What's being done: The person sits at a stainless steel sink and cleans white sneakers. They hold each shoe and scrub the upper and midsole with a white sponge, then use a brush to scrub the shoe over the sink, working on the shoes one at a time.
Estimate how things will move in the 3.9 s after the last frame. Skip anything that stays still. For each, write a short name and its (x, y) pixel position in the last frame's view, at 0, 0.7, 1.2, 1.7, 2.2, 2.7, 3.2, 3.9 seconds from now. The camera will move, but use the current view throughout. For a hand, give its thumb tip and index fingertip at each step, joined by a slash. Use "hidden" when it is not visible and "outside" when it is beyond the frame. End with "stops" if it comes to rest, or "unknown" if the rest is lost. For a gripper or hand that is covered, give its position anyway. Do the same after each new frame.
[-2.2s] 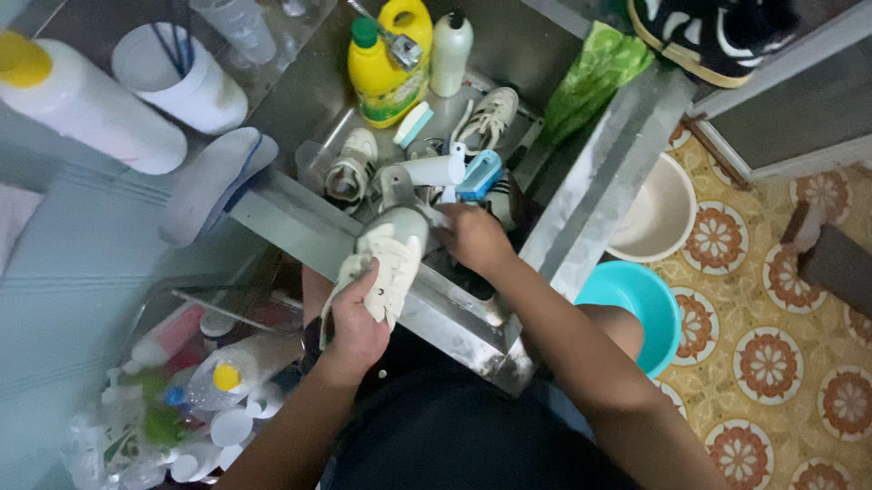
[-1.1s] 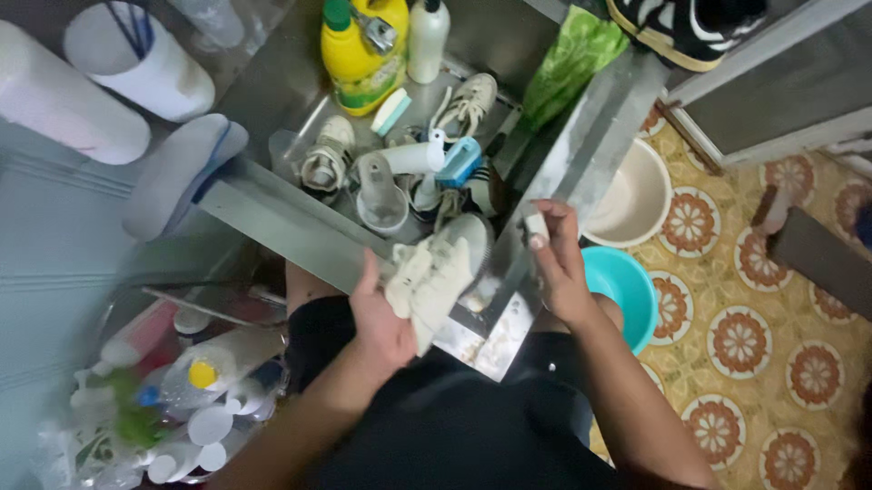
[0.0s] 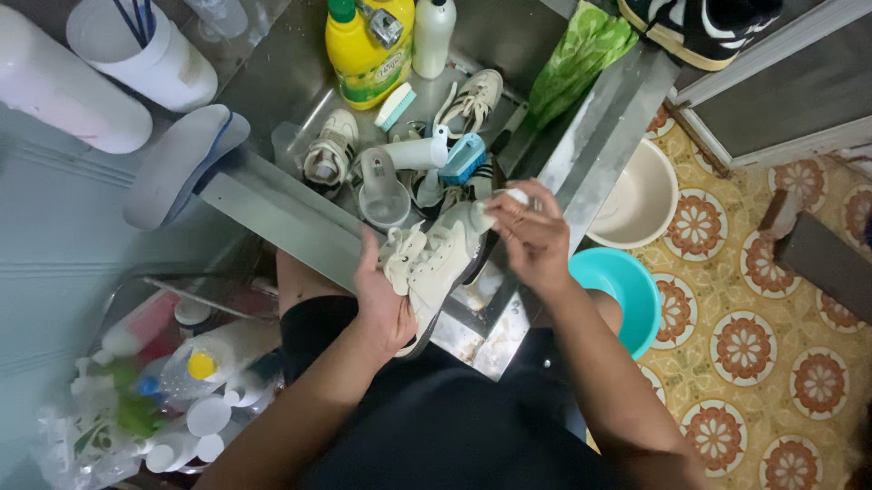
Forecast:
white sneaker with gray toe and dark sole: (436, 269) (437, 269) (433, 265) (434, 267) (440, 265) (435, 265) (426, 261) (413, 255)
small white sponge: (499, 207) (495, 223) (491, 230) (473, 262) (496, 251) (489, 254) (458, 269) (464, 250)
left hand: (365, 225)/(429, 221) (365, 227)/(434, 223) (370, 229)/(436, 226) (374, 232)/(442, 230) (374, 239)/(440, 233) (361, 233)/(428, 226) (352, 231)/(415, 218) (340, 216)/(399, 203)
right hand: (489, 231)/(482, 218) (491, 242)/(484, 241) (481, 266)/(468, 259) (471, 282)/(464, 275) (494, 276)/(484, 271) (479, 277)/(471, 269) (459, 287)/(452, 286) (450, 277)/(436, 272)

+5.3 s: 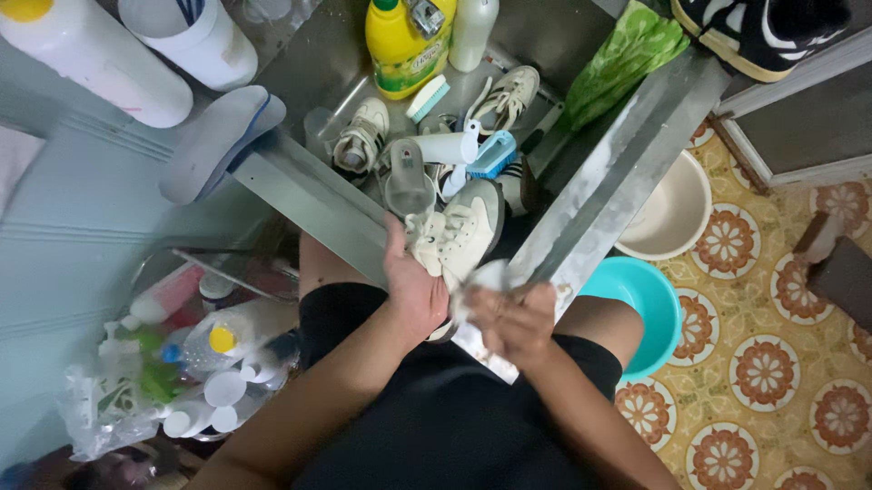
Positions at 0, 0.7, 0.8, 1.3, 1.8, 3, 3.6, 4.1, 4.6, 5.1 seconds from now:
white sneaker with gray toe and dark sole: (456, 242) (445, 243) (441, 238) (368, 219) (360, 218) (361, 220) (357, 218) (371, 210) (431, 215) (437, 223)
small white sponge: (484, 280) (500, 309) (534, 274) (477, 215) hidden hidden hidden hidden hidden hidden
white trigger spray bottle: (444, 148) (444, 148) (444, 148) (444, 148) (444, 148) (432, 164) (542, 109) (607, 196) (604, 280) (564, 327)
left hand: (390, 216)/(451, 205) (369, 209)/(431, 190) (366, 209)/(424, 189) (325, 210)/(339, 190) (321, 209)/(352, 182) (309, 210)/(351, 186) (304, 211)/(349, 187) (307, 197)/(369, 179) (404, 228)/(428, 215) (425, 214)/(446, 199)
right hand: (467, 316)/(465, 309) (502, 319)/(496, 321) (540, 288)/(541, 270) (484, 219)/(487, 209) (492, 147)/(489, 132) (440, 191)/(440, 152) (583, 120)/(591, 113) (547, 237)/(575, 175) (577, 311)/(581, 255) (520, 338)/(551, 300)

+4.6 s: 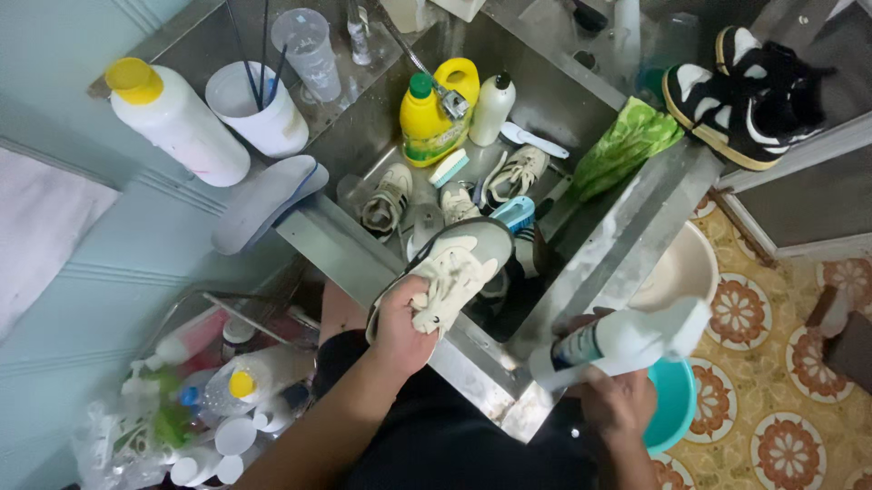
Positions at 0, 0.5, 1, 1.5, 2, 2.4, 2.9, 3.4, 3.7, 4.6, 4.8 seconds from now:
white sneaker with gray toe and dark sole: (450, 272) (455, 280) (453, 272) (454, 273) (464, 280) (445, 274) (402, 285) (380, 282) (376, 294) (373, 308) (373, 309)
white trigger spray bottle: (613, 343) (576, 385) (523, 382) (537, 380) (521, 383) (529, 373) (582, 294) (561, 156) (548, 159) stops
left hand: (424, 284)/(447, 272) (445, 272)/(464, 258) (433, 260)/(471, 251) (423, 280)/(438, 273) (419, 320)/(464, 279) (404, 315)/(448, 270) (368, 312)/(403, 279) (348, 314)/(349, 249) (338, 322)/(363, 276) (340, 325)/(358, 288) (341, 326)/(359, 290)
right hand: (588, 371)/(591, 317) (533, 396)/(564, 360) (483, 384)/(498, 350) (496, 375)/(505, 348) (482, 368)/(496, 343) (485, 361)/(495, 338) (600, 250)/(596, 235) (548, 190)/(545, 180) (484, 270)/(485, 259) (472, 222)/(499, 205) (478, 203)/(494, 177)

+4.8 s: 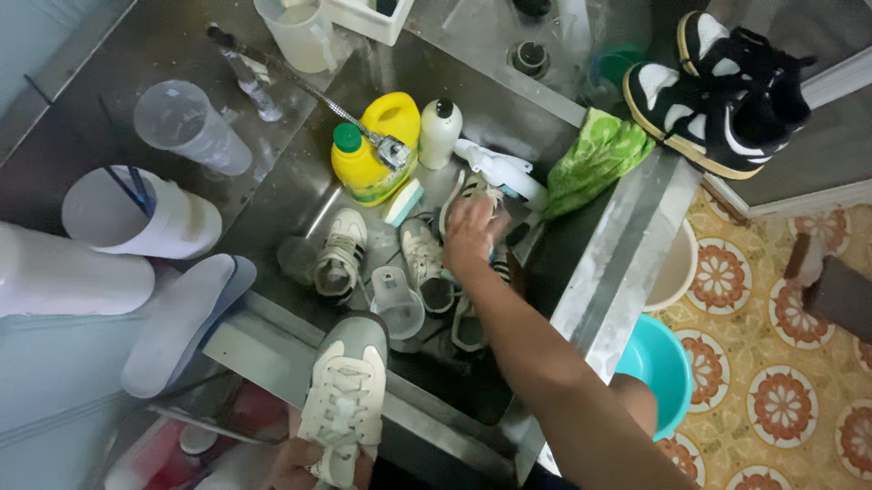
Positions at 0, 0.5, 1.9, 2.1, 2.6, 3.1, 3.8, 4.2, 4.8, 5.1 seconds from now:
white sneaker with gray toe and dark sole: (345, 395) (354, 385) (420, 387) (440, 383) (476, 392) (469, 402) (473, 409) (467, 402) (468, 446) (469, 412)
white brush with dark bristles: (450, 199) hidden (504, 312) (559, 371) (489, 434) (518, 393) (472, 444) (521, 409) (524, 421) (519, 428)
left hand: (308, 434)/(326, 370) (321, 439)/(339, 367) (400, 404)/(422, 379) (419, 438)/(446, 379) (457, 451)/(504, 409) (445, 463)/(483, 401) (441, 465)/(495, 420) (439, 481)/(485, 410) outside/(503, 481) outside/(501, 449)
right hand: (443, 231)/(456, 200) (433, 232)/(424, 220) (508, 354)/(517, 315) (556, 415)/(568, 371) (507, 474)/(507, 437) (519, 447)/(526, 406) (497, 479)/(499, 442) (525, 453)/(530, 421) (537, 466)/(551, 439) (536, 481)/(555, 458)

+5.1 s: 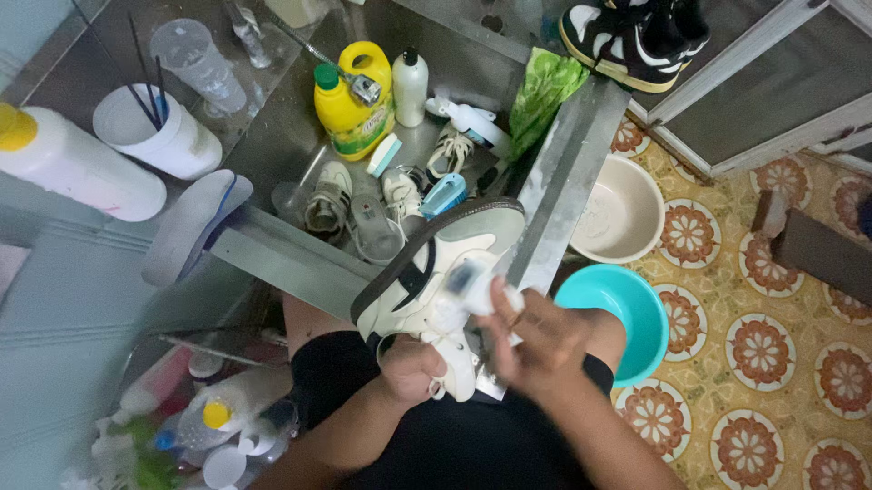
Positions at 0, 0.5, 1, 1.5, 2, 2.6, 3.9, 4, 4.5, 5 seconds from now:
white sneaker with gray toe and dark sole: (436, 283) (439, 291) (436, 289) (446, 282) (449, 274) (441, 288) (452, 297) (441, 295) (445, 292) (454, 289)
white brush with dark bristles: (477, 287) (497, 271) (468, 299) (450, 328) (454, 328) (457, 301) (473, 284) (459, 300) (486, 274) (527, 338)
left hand: (430, 366)/(465, 312) (432, 367)/(466, 327) (437, 372)/(464, 340) (432, 374)/(458, 325) (367, 303)/(466, 317) (420, 353)/(460, 312) (431, 362)/(469, 324) (421, 359)/(462, 320) (419, 355)/(457, 323) (413, 352)/(471, 297)
right hand: (488, 316)/(496, 278) (495, 307)/(500, 270) (481, 329)/(476, 290) (471, 345)/(466, 308) (479, 334)/(472, 300) (483, 324)/(478, 287) (485, 318)/(486, 280) (481, 328)/(478, 288) (490, 305)/(489, 268) (534, 334)/(538, 303)

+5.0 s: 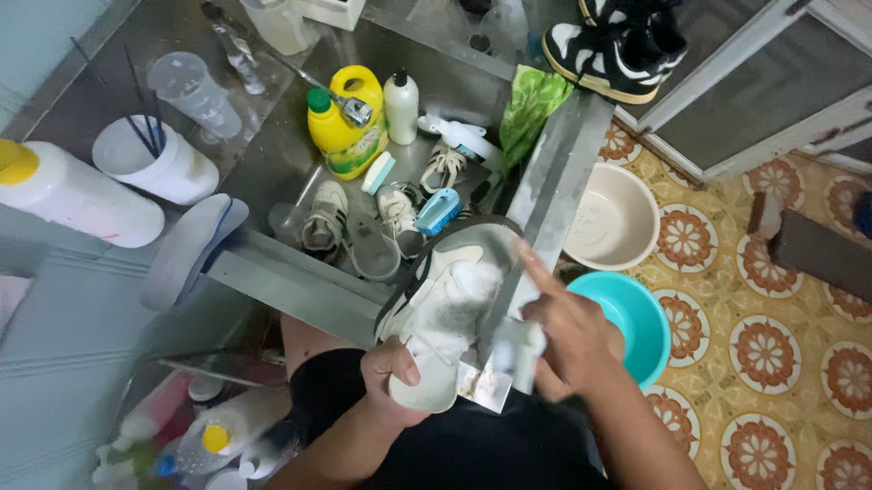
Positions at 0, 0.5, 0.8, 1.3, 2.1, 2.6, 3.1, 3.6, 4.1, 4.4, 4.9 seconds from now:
white sneaker with gray toe and dark sole: (447, 302) (443, 300) (442, 299) (426, 297) (444, 295) (432, 296) (443, 294) (438, 298) (440, 303) (442, 301) (450, 302)
white brush with dark bristles: (520, 348) (522, 393) (478, 293) (468, 314) (464, 303) (461, 333) (448, 341) (488, 299) (471, 327) (467, 331) (439, 369)
left hand: (408, 366)/(464, 310) (401, 366)/(452, 304) (449, 378)/(434, 381) (446, 382)/(428, 391) (421, 373)/(459, 320) (410, 366)/(452, 305) (411, 360)/(451, 321) (398, 360)/(452, 309) (396, 357)/(445, 313) (392, 358)/(446, 308) (392, 360)/(452, 310)
right hand: (527, 344)/(530, 313) (522, 390)/(519, 357) (484, 328)/(505, 295) (477, 341)/(478, 300) (478, 335)/(482, 299) (477, 355)/(467, 319) (476, 350)/(470, 315) (492, 336)/(484, 296) (484, 351)/(471, 318) (485, 346)/(469, 311) (476, 382)/(465, 342)

